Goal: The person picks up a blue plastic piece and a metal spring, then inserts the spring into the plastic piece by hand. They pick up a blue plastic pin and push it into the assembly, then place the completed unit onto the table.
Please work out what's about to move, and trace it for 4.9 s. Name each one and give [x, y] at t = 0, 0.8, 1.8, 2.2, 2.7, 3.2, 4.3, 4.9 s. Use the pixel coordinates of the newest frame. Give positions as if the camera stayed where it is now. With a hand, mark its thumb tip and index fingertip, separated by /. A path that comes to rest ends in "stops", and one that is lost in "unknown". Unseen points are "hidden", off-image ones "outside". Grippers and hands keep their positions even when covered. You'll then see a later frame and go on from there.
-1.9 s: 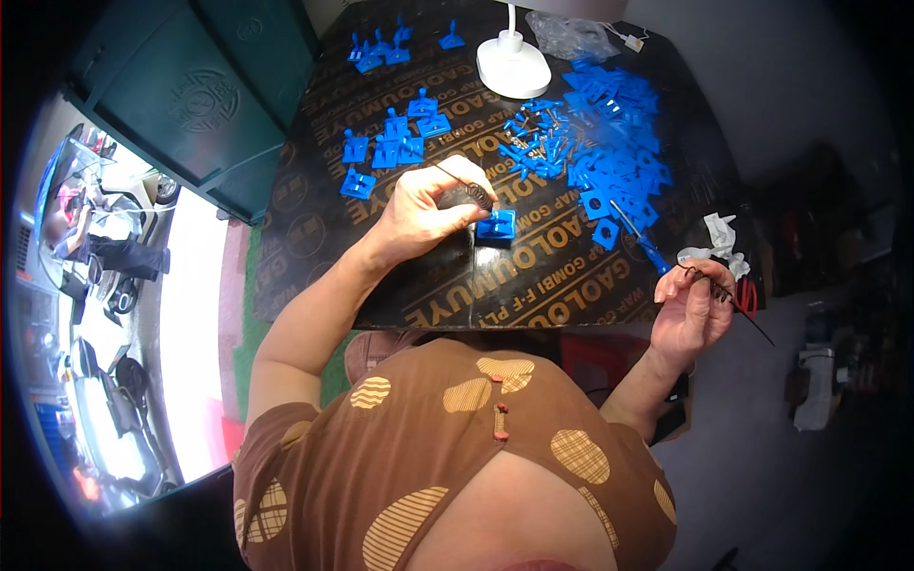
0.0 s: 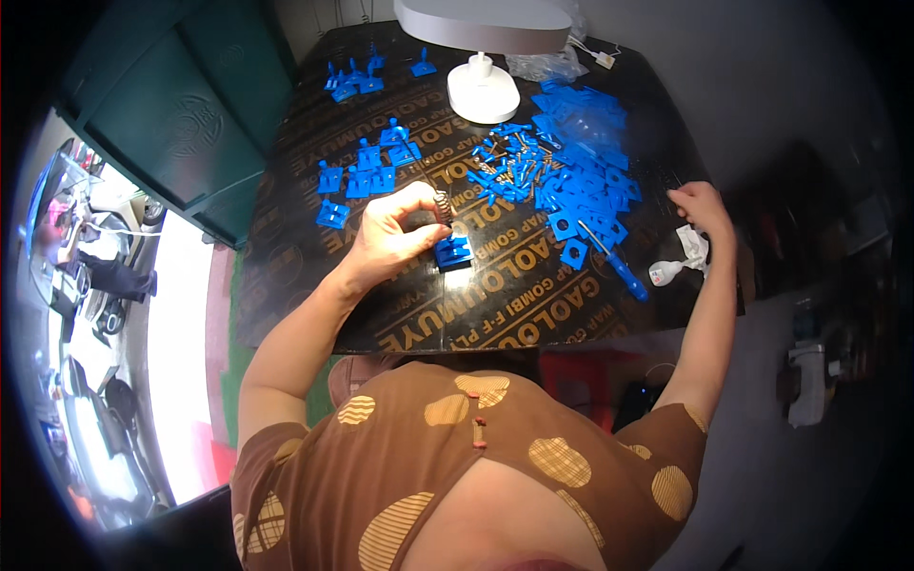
blue plastic square base with stem: [453, 251] [454, 275] [463, 265] [475, 257] stops
coiled metal spring rod with blue tips: [443, 206] [466, 219] [523, 192] [532, 187] [529, 187] [530, 190] [528, 196] [530, 197]
left hand: [443, 234]/[446, 220] [462, 247]/[466, 200] [449, 239]/[456, 216] [466, 265]/[468, 244] [464, 254]/[469, 246] [460, 250]/[471, 247] [461, 264]/[478, 253] [467, 268]/[476, 260]
right hand: [672, 195]/[679, 204] [461, 243]/[479, 227] [501, 202]/[499, 214] [512, 198]/[509, 207] [519, 203]/[511, 206] [523, 206]/[515, 211] [513, 212]/[509, 218] [517, 209]/[511, 219]

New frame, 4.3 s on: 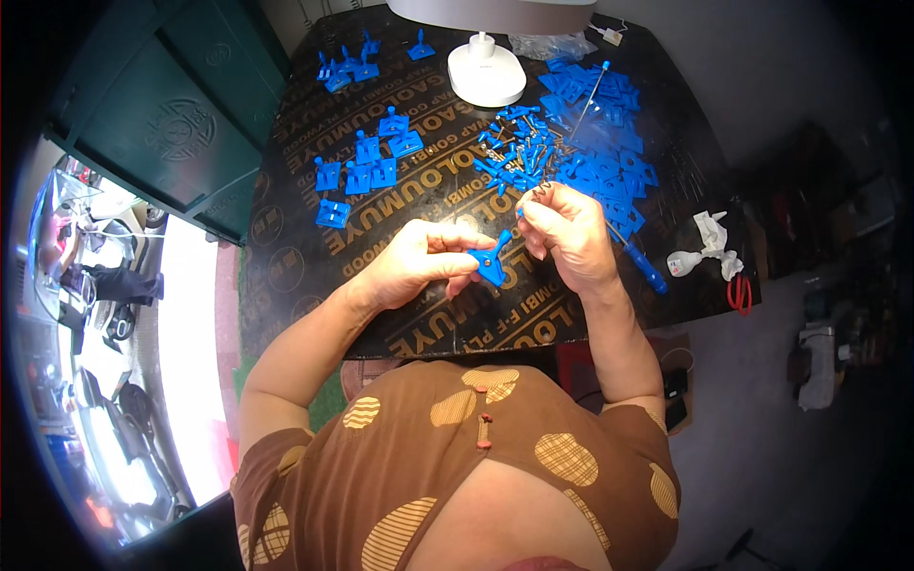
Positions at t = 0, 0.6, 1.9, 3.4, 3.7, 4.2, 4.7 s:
left hand: [474, 262]/[492, 249] [481, 267]/[489, 256] [470, 243]/[494, 249] [471, 241]/[491, 245] [475, 246]/[493, 247] [482, 272]/[494, 248] [479, 265]/[496, 246]

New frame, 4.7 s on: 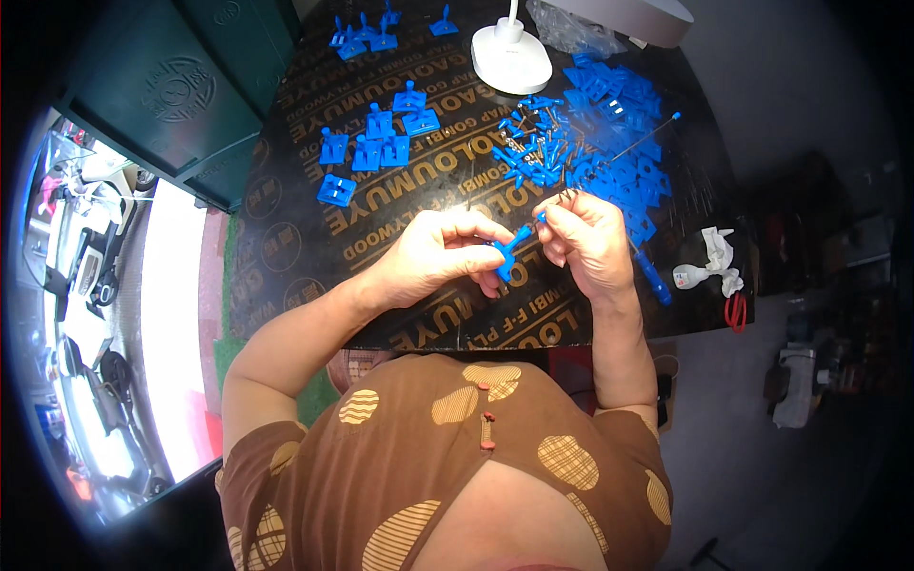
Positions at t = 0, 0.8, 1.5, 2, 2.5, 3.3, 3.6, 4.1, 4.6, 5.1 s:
blue plastic square base with stem: [504, 257] [501, 257] [500, 257] [500, 256] [503, 265] [497, 287] [492, 289] [496, 271] [498, 276] [503, 283]
coiled metal spring rod with blue tips: [570, 196] [578, 198] [595, 206] [584, 202] [573, 200] [565, 215] [558, 219] [557, 209] stops
left hand: [494, 262]/[512, 242] [498, 288]/[512, 237] [495, 280]/[511, 237] [499, 287]/[512, 237] [498, 281]/[518, 249] [500, 269]/[509, 268] [503, 262]/[506, 274] [502, 286]/[506, 262] [500, 295]/[507, 266] [500, 271]/[520, 269]
right hand: [552, 206]/[541, 212] [558, 211]/[546, 215] [563, 220]/[554, 212] [561, 216]/[550, 217] [553, 214]/[546, 222] [538, 236]/[536, 239] [533, 243]/[530, 243] [535, 227]/[539, 239] stops

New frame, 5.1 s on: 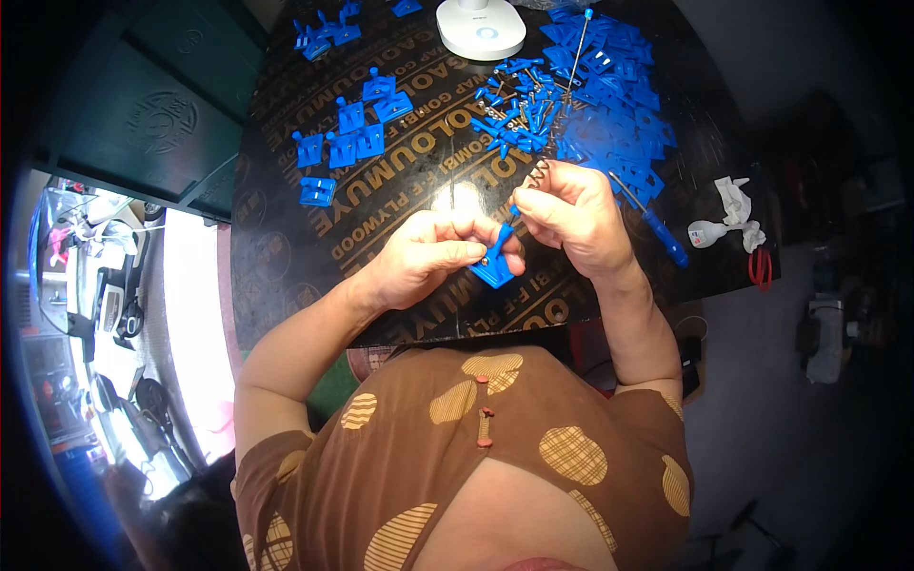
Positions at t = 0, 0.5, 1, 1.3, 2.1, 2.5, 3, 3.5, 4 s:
blue plastic square base with stem: [493, 264] [487, 248] [492, 247] [493, 248] [477, 264] stops
left hand: [485, 252]/[512, 246] [495, 276]/[494, 226] [486, 247]/[502, 227] [481, 238]/[508, 233] [478, 241]/[498, 239] [480, 241]/[494, 242] [486, 241]/[495, 244] [490, 235]/[493, 248] [489, 247]/[497, 254]
right hand: [520, 194]/[526, 213] [524, 182]/[528, 200] [531, 179]/[532, 192] [530, 179]/[530, 193] [511, 191]/[510, 207] [509, 192]/[511, 206] [514, 193]/[518, 203] stops

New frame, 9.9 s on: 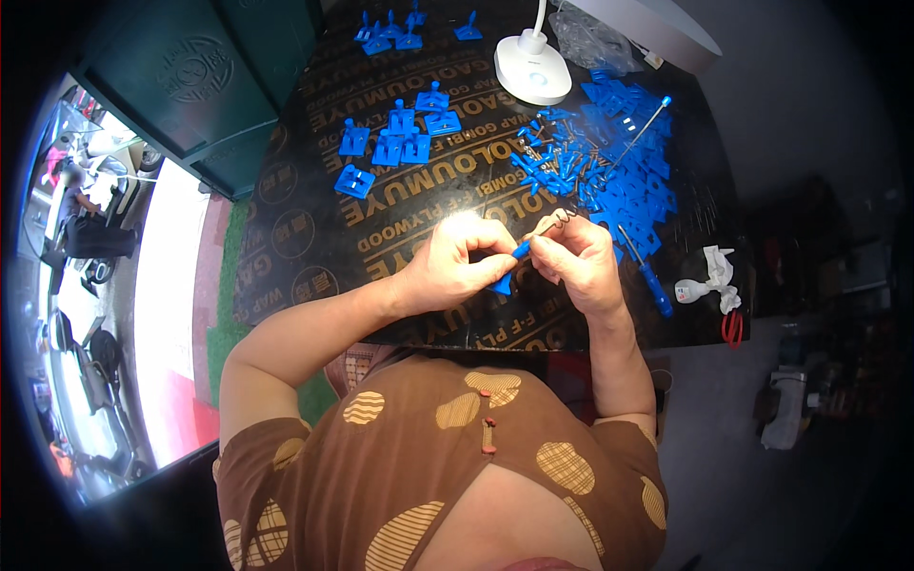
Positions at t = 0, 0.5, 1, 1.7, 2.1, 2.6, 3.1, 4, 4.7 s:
coiled metal spring rod with blue tips: [563, 218] [566, 222] [554, 219] [550, 219] [552, 219] [550, 219] [550, 218] [555, 224] [545, 252]
left hand: [512, 264]/[510, 268] [504, 257]/[513, 248] [515, 267]/[526, 271] [515, 270]/[526, 284] [513, 271]/[523, 285] [513, 270]/[521, 282] [512, 267]/[519, 278] [514, 269]/[513, 276] [505, 279]/[523, 274]
right hand: [536, 243]/[532, 242] [536, 246]/[530, 239] [534, 243]/[535, 248] [534, 241]/[539, 255] [532, 242]/[538, 255] [529, 243]/[533, 254] [528, 243]/[531, 253] [525, 254]/[526, 255] [526, 273]/[522, 268]

